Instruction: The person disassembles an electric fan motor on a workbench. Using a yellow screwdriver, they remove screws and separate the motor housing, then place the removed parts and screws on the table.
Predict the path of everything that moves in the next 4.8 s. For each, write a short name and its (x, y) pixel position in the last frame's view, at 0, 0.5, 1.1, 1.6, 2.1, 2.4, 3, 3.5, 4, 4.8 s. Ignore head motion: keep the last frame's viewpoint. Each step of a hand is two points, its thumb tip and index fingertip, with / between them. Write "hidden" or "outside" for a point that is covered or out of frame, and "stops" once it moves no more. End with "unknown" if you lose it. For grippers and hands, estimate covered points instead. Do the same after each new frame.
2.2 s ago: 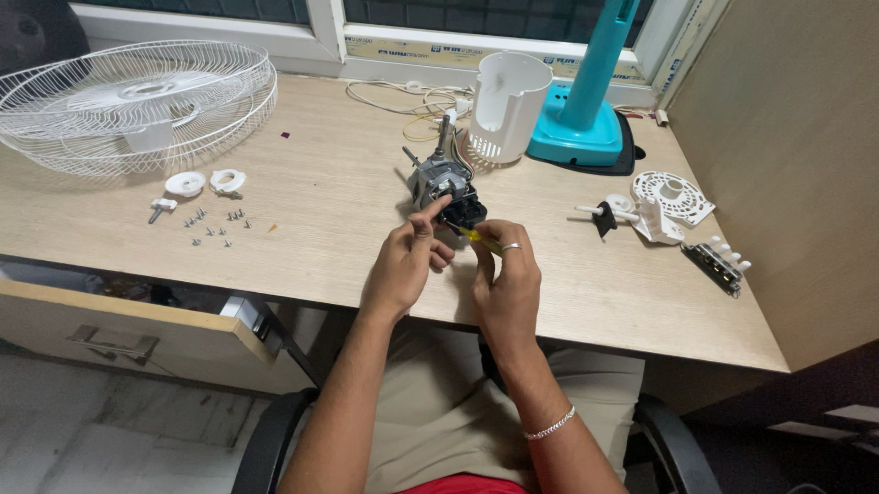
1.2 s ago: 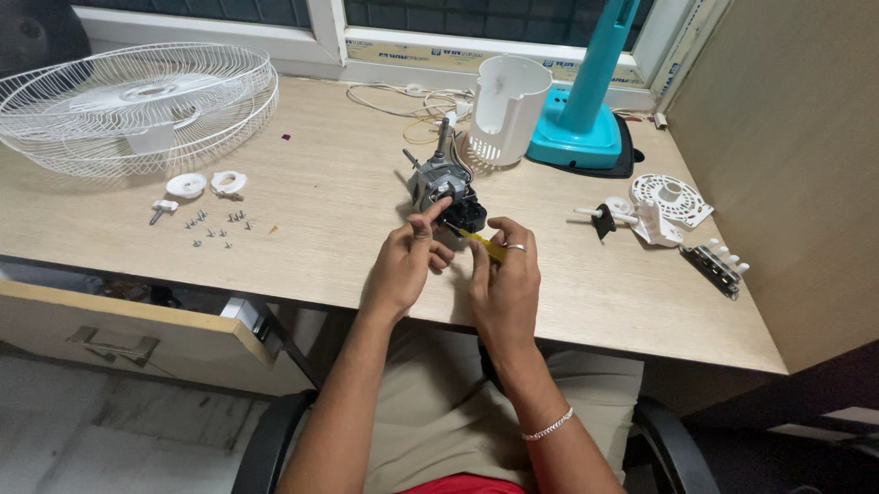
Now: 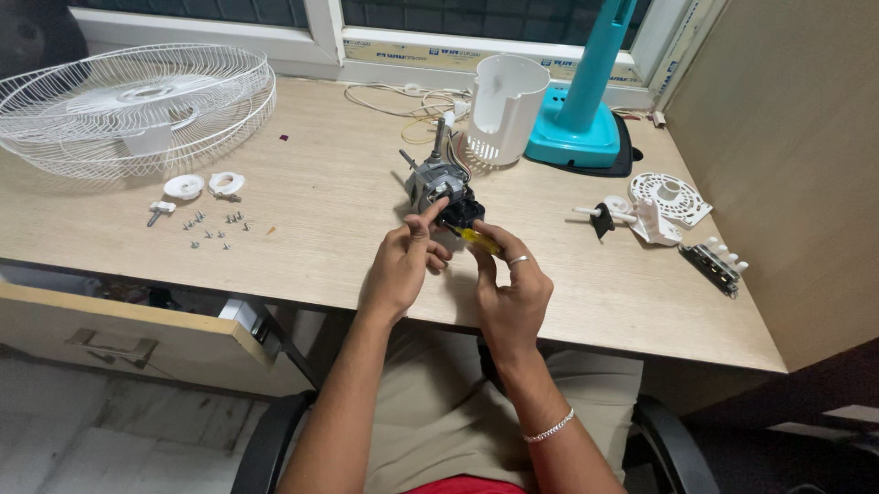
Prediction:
yellow screwdriver: (475, 237) (476, 235) (474, 237) (543, 235) (547, 250) (527, 250) (557, 270) stops
black plastic gearbox housing: (463, 211) (464, 211) (463, 211) (466, 218) (468, 226) (468, 225) (469, 227) (470, 231) stops
left hand: (417, 214)/(447, 201) (416, 215)/(447, 201) (417, 216)/(446, 201) (431, 215)/(450, 205) (448, 242)/(451, 211) (450, 241)/(451, 213) (446, 242)/(450, 216) (447, 236)/(452, 221) (449, 233)/(453, 231) (446, 236)/(447, 242)
right hand: (471, 247)/(483, 223) (479, 246)/(488, 217) (484, 247)/(484, 224) (552, 243)/(564, 240) (553, 264)/(563, 254) (542, 264)/(552, 259) (474, 255)/(490, 207) (480, 254)/(491, 218) (474, 257)/(487, 222) (481, 254)/(486, 225)

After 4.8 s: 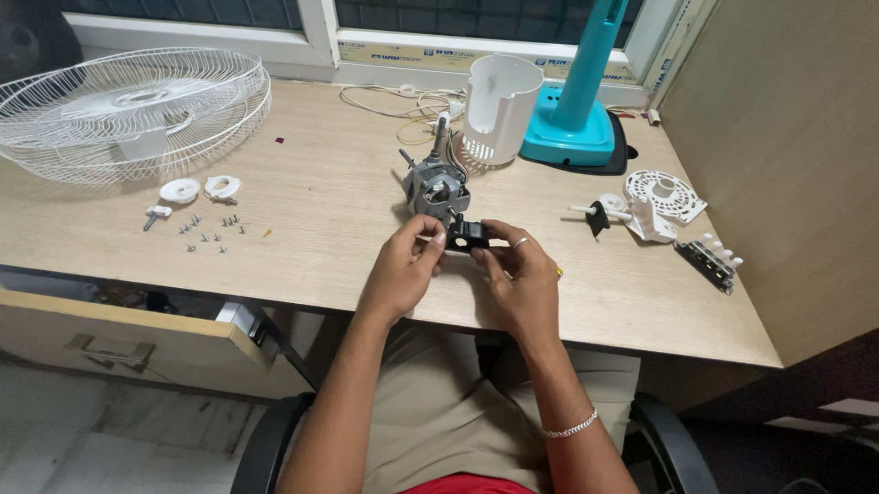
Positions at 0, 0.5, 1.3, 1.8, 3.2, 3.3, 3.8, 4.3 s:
small metal screw: (430, 240) (430, 235) (434, 228) (440, 233) (219, 225) (223, 225) (216, 223) hidden
left hand: (445, 235)/(446, 241) (444, 231)/(446, 233) (437, 229)/(433, 228) (441, 237)/(444, 231) (228, 224)/(205, 211) (232, 223)/(207, 212) (233, 218)/(206, 211) (226, 269)/(203, 252)
right hand: (480, 253)/(484, 224) (481, 255)/(482, 220) (485, 255)/(496, 229) (492, 249)/(494, 231) (286, 239)/(285, 228) (285, 243)/(286, 232) (278, 246)/(283, 235) (280, 249)/(282, 238)

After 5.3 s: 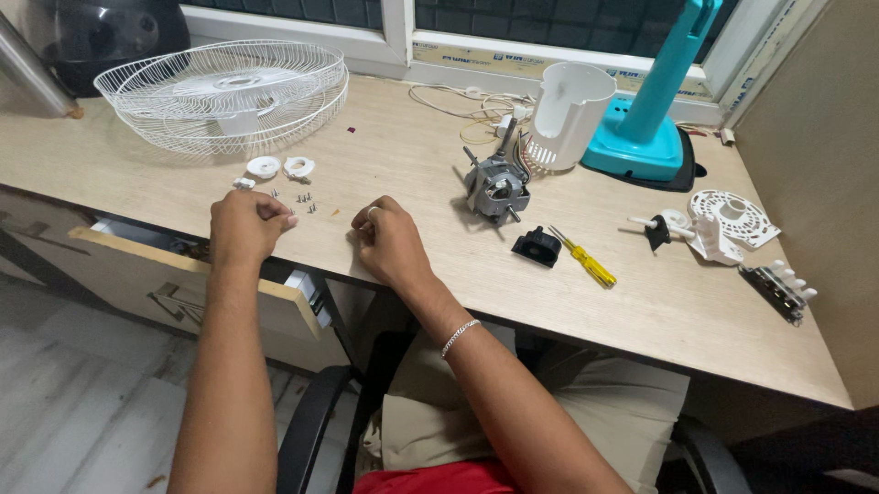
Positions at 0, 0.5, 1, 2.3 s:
left hand: (300, 219)/(291, 209) (300, 224)/(290, 217) (291, 201)/(279, 203) (506, 219)/(498, 208)
right hand: (356, 234)/(356, 228) (355, 236)/(354, 229) (360, 254)/(360, 248) (545, 225)/(550, 217)

